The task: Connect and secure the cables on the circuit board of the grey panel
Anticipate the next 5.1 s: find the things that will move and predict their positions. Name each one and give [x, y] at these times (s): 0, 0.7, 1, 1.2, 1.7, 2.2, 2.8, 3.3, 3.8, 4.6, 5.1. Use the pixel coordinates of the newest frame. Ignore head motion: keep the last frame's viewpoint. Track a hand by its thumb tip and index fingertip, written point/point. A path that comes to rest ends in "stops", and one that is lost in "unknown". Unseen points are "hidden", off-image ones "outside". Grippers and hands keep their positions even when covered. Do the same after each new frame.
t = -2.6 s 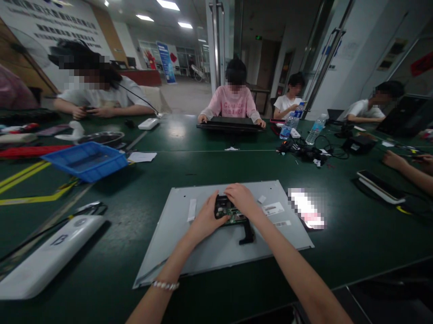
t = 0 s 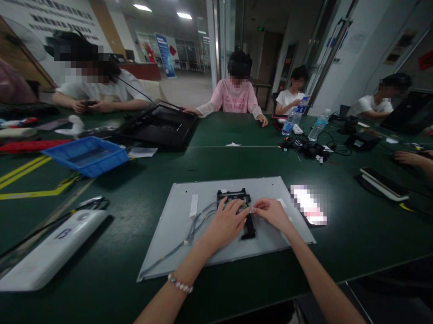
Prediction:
long white tape strip: [194, 205] [194, 205] [194, 204] [195, 203] [197, 207] [202, 218] [201, 215] [206, 222] [203, 223] [202, 215] [193, 210]
small white tape piece: [252, 210] [253, 209] [254, 209] [254, 209] [255, 209] [255, 213] [255, 213] [255, 213] [255, 213] [255, 209] [270, 202]
left hand: [245, 219]/[253, 211] [245, 217]/[254, 206] [207, 194]/[211, 183] [193, 202]/[196, 188] [190, 196]/[191, 196] [196, 209]/[195, 201] [203, 228]/[207, 218] [206, 227]/[205, 212] [202, 225]/[203, 216] [201, 230]/[207, 228] [194, 221]/[195, 219]
right hand: [254, 210]/[255, 209] [256, 210]/[253, 208] [261, 207]/[256, 206] [261, 208]/[256, 207] [263, 208]/[257, 206] [230, 222]/[219, 209] [206, 265]/[205, 242] [203, 282]/[207, 245] [269, 222]/[262, 216] [259, 211]/[258, 211] [273, 198]/[271, 199]

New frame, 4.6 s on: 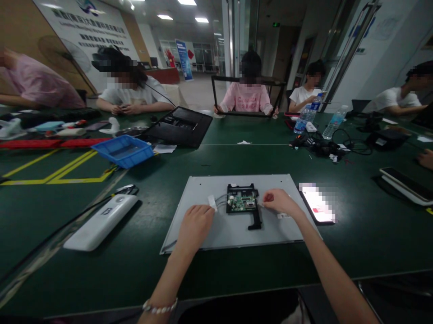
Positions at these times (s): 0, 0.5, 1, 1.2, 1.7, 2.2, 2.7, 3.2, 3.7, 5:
long white tape strip: [212, 203] [204, 199] stops
small white tape piece: [234, 185] [234, 185] [246, 184] [251, 184] [263, 183] [262, 183] [253, 183] [243, 183] stops
small white tape piece: [260, 201] [275, 195] [273, 194] [273, 194] [273, 192] [273, 193] [273, 193] [273, 193] [273, 193] [257, 199]
left hand: [211, 215]/[216, 214] [205, 207]/[206, 205] [235, 185]/[233, 188] [233, 181]/[232, 186] [260, 183]/[260, 186] [239, 205]/[233, 177] [238, 210]/[231, 180] [237, 210]/[232, 180] [238, 210]/[232, 180] [250, 210]/[257, 200]
right hand: [264, 204]/[264, 203] [279, 192]/[277, 193] [277, 193]/[274, 192] [277, 193]/[275, 193] [277, 193]/[274, 192] [269, 189]/[267, 183] [264, 183]/[260, 184] [249, 187]/[244, 188] [252, 186]/[248, 181] [263, 200]/[260, 199]

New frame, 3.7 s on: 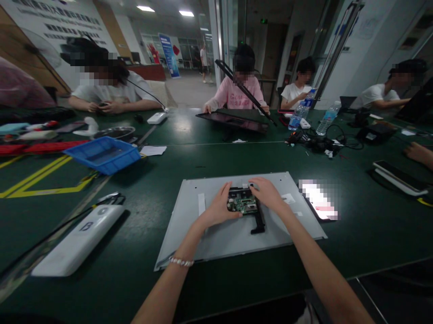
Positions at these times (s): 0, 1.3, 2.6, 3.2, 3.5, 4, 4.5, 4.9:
long white tape strip: [202, 203] [202, 203] [202, 203] [203, 203] [204, 204] [211, 213] stops
small white tape piece: [284, 196] [262, 202] [262, 204] stops
left hand: [240, 214]/[231, 182] [254, 213]/[261, 203] [250, 206]/[258, 193] [202, 200]/[207, 192] [202, 194]/[204, 195] [208, 201]/[210, 203] [209, 209]/[213, 204] [209, 221]/[212, 207]
right hand: [253, 187]/[248, 182] [265, 202]/[262, 201] [266, 199]/[263, 199] [265, 199]/[261, 199] [265, 198]/[261, 198] [261, 196]/[255, 196] [246, 208]/[235, 198] [217, 230]/[213, 228]

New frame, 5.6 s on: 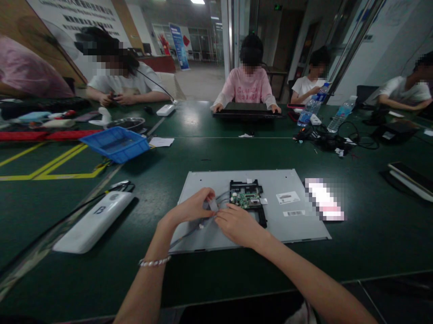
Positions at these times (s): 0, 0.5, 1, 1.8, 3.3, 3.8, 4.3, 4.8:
long white tape strip: [213, 205] [213, 206] [214, 206] [213, 206] [215, 209] [214, 199] [201, 194] [201, 190]
small white tape piece: [249, 181] [249, 181] [249, 181] [249, 181] [249, 181] [249, 181] [249, 181] [259, 182]
small white tape piece: [264, 201] [264, 201] [264, 201] [264, 201] [266, 200] [274, 198] [293, 195] [293, 195]
left hand: [212, 213]/[215, 200] [212, 210]/[215, 199] [213, 210]/[217, 198] [213, 210]/[217, 198] [219, 201]/[222, 196] [216, 217]/[219, 220] [198, 210]/[205, 211] [211, 204]/[214, 201]
right hand: [220, 225]/[216, 222] [221, 227]/[217, 225] [221, 227]/[217, 224] [221, 227]/[216, 225] [269, 201]/[265, 194] [277, 195]/[276, 193] [262, 183]/[258, 177] [256, 178]/[252, 178]

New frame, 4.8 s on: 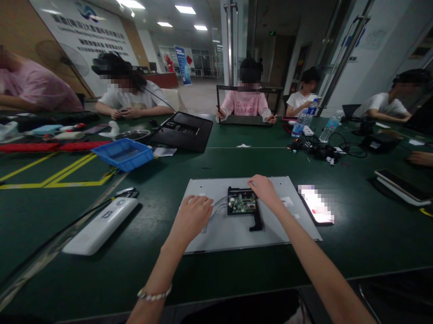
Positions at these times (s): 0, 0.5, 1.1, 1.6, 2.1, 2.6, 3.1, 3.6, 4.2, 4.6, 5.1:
small white tape piece: [256, 188] [266, 188] [265, 188] [265, 188] [265, 187] [250, 186] [235, 186] stops
small white tape piece: [284, 200] [284, 200] [273, 198] stops
left hand: [211, 207]/[214, 205] [244, 195]/[238, 178] [243, 199]/[238, 183] [242, 200]/[236, 182] [240, 212]/[234, 183] [241, 213]/[234, 182] [241, 213]/[234, 182] [241, 213]/[235, 182] [242, 212]/[235, 182] [241, 213]/[234, 181] [243, 214]/[245, 188]
right hand: [252, 184]/[249, 184] [275, 190]/[268, 187] [275, 199]/[271, 197] [273, 193]/[270, 189] [267, 188]/[266, 191] [240, 188]/[237, 190] [240, 188]/[238, 189] [240, 188]/[237, 189] [240, 189]/[237, 189] [239, 188]/[237, 188] [274, 196]/[270, 191]

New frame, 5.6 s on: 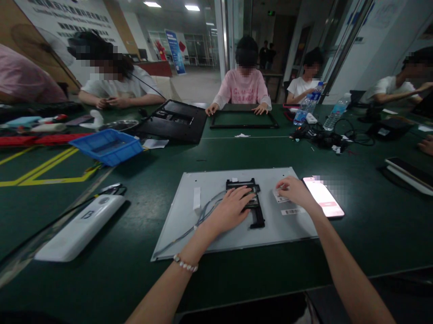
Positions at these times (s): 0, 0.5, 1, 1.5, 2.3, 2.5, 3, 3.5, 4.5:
small white tape piece: [276, 193] [265, 195] [262, 197] stops
right hand: [280, 191]/[277, 189] [269, 195]/[264, 194] [265, 197]/[261, 196] [262, 199]/[260, 197] [264, 200]/[260, 196] [265, 202]/[260, 195] [264, 201]/[260, 197] [263, 202]/[261, 200] [263, 197]/[260, 198]

